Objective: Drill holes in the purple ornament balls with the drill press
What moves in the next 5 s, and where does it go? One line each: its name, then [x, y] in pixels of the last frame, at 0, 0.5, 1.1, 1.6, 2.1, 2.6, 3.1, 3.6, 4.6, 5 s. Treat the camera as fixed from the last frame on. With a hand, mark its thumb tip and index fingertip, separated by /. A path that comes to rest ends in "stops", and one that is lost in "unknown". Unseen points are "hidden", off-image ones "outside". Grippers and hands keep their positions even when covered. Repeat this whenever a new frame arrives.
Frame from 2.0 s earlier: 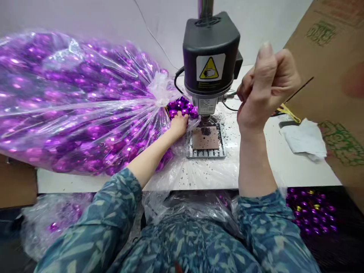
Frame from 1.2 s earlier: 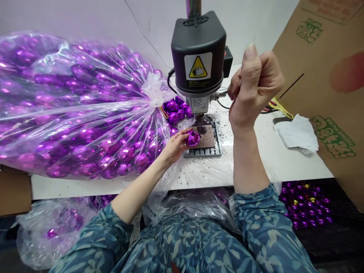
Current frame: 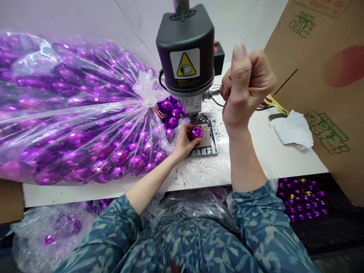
drill press feed lever: [218, 91] [216, 94] [217, 100] [214, 94] [214, 91] [215, 89] [217, 90] [219, 91] [219, 91] [216, 93]
purple ornament ball: [196, 133] [197, 133] [196, 133] [199, 187] hidden hidden hidden hidden hidden hidden
purple ornament ball: hidden hidden hidden hidden hidden [176, 116] [190, 137] [193, 131] [196, 133] [197, 132]
left hand: [202, 138]/[195, 127] [202, 138]/[194, 128] [202, 138]/[193, 129] [199, 197]/[202, 184] [192, 196]/[201, 191] [175, 122]/[180, 116] [192, 142]/[186, 133] [193, 132]/[191, 125] [199, 136]/[195, 126] [200, 136]/[195, 126]
right hand: [247, 45]/[240, 84] [239, 84]/[236, 113] [230, 105]/[233, 125] [237, 46]/[236, 71] [239, 39]/[236, 76] [247, 38]/[235, 82] [255, 44]/[240, 83] [248, 43]/[239, 81] [242, 42]/[241, 84] [244, 72]/[240, 104]

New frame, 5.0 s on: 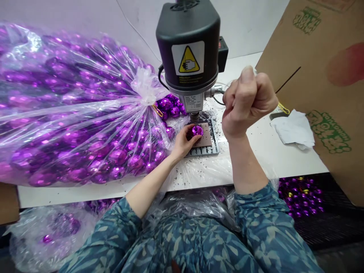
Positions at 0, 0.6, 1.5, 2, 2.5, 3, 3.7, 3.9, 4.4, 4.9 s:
purple ornament ball: [197, 131] [197, 132] [192, 196] hidden hidden hidden hidden hidden hidden hidden
purple ornament ball: hidden hidden hidden hidden [166, 114] [189, 133] [192, 132] [192, 129] [197, 132] [196, 132]
left hand: [200, 135]/[195, 125] [200, 135]/[196, 126] [189, 208]/[195, 210] [177, 169]/[186, 168] [170, 125]/[175, 117] [190, 133]/[186, 127] [194, 135]/[191, 126] [195, 133]/[189, 122] [199, 138]/[195, 126] [201, 137]/[193, 127]
right hand: [253, 69]/[245, 103] [232, 110]/[235, 126] [250, 13]/[243, 60] [247, 22]/[245, 66] [252, 13]/[243, 70] [279, 26]/[246, 75] [265, 27]/[247, 80] [285, 31]/[247, 78] [254, 33]/[245, 81] [258, 55]/[245, 97]

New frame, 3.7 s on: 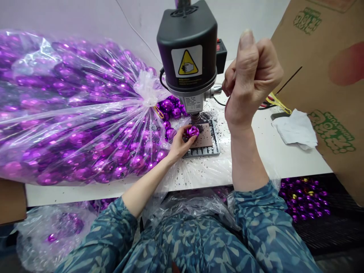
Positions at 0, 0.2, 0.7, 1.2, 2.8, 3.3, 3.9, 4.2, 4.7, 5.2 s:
drill press feed lever: [220, 89] [220, 89] [219, 89] [219, 91] [217, 94] [215, 96] [217, 91] [217, 91] [220, 91] [221, 91]
purple ornament ball: [193, 133] [194, 129] [198, 132] [197, 132] [202, 207] [192, 193] hidden hidden hidden hidden
purple ornament ball: [170, 134] [170, 134] [170, 134] [170, 134] [170, 134] [170, 134] [173, 131] [177, 132] [191, 136] [189, 131]
left hand: [196, 136]/[192, 126] [196, 134]/[190, 123] [200, 138]/[196, 127] [202, 138]/[194, 128] [194, 213]/[202, 214] [196, 206]/[197, 202] [173, 136]/[178, 129] [172, 125]/[177, 122] [185, 129]/[190, 128] [192, 133]/[186, 124]
right hand: [258, 31]/[245, 81] [276, 35]/[245, 79] [248, 37]/[243, 82] [253, 57]/[244, 98] [243, 36]/[241, 73] [244, 53]/[239, 77] [246, 47]/[239, 84] [256, 46]/[239, 85] [261, 51]/[241, 88] [258, 51]/[242, 89]

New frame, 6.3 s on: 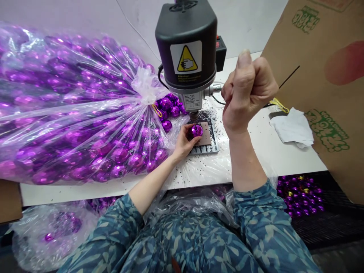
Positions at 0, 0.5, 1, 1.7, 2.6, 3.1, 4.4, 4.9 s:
purple ornament ball: [197, 131] [195, 130] [195, 131] [192, 192] hidden hidden hidden hidden
purple ornament ball: [167, 126] [167, 126] [167, 126] [167, 126] [177, 132] [190, 127] [196, 130] [196, 130]
left hand: [202, 137]/[193, 126] [202, 136]/[193, 126] [202, 136]/[193, 126] [193, 209]/[199, 212] [176, 129]/[179, 121] [193, 130]/[187, 122] [201, 135]/[193, 126] [201, 135]/[194, 126]
right hand: [255, 56]/[242, 93] [241, 84]/[239, 111] [237, 97]/[236, 119] [244, 26]/[243, 72] [262, 30]/[242, 78] [255, 39]/[240, 81] [254, 53]/[241, 95] [240, 85]/[237, 111]

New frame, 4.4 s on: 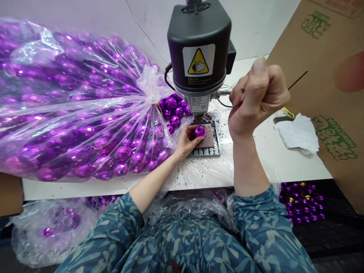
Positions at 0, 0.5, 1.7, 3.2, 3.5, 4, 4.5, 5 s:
purple ornament ball: [200, 132] [200, 132] [198, 203] hidden hidden hidden hidden hidden
purple ornament ball: hidden hidden hidden [192, 132] [197, 130] [200, 133] stops
left hand: [204, 137]/[197, 128] [204, 137]/[197, 127] [190, 211]/[199, 212] [195, 132]/[188, 128] [199, 135]/[193, 127] [203, 139]/[197, 127] stops
right hand: [271, 59]/[251, 100] [251, 90]/[244, 116] unknown

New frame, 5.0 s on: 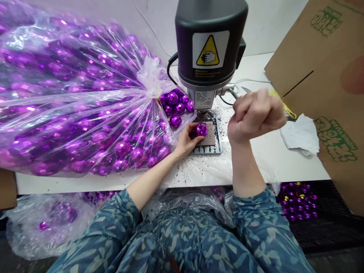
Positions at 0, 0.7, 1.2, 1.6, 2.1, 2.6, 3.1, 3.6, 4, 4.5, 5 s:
drill press feed lever: [232, 93] [233, 90] [234, 89] [236, 86] [236, 86] [239, 87] [239, 87] [233, 91] [233, 95] [235, 85] [235, 85]
purple ornament ball: [202, 130] [194, 191] hidden hidden hidden hidden hidden hidden hidden hidden hidden
purple ornament ball: [175, 121] [175, 121] [175, 121] [176, 118] [190, 133] [196, 129] [201, 130] [201, 130] [201, 130] [202, 174] hidden
left hand: [205, 136]/[198, 125] [189, 198]/[197, 196] [193, 165]/[199, 167] [180, 123]/[183, 116] [188, 128]/[187, 124] [198, 129]/[190, 125] [203, 136]/[196, 126] [204, 136]/[197, 127] [205, 136]/[197, 127] [202, 183]/[203, 175] [192, 200]/[199, 199]

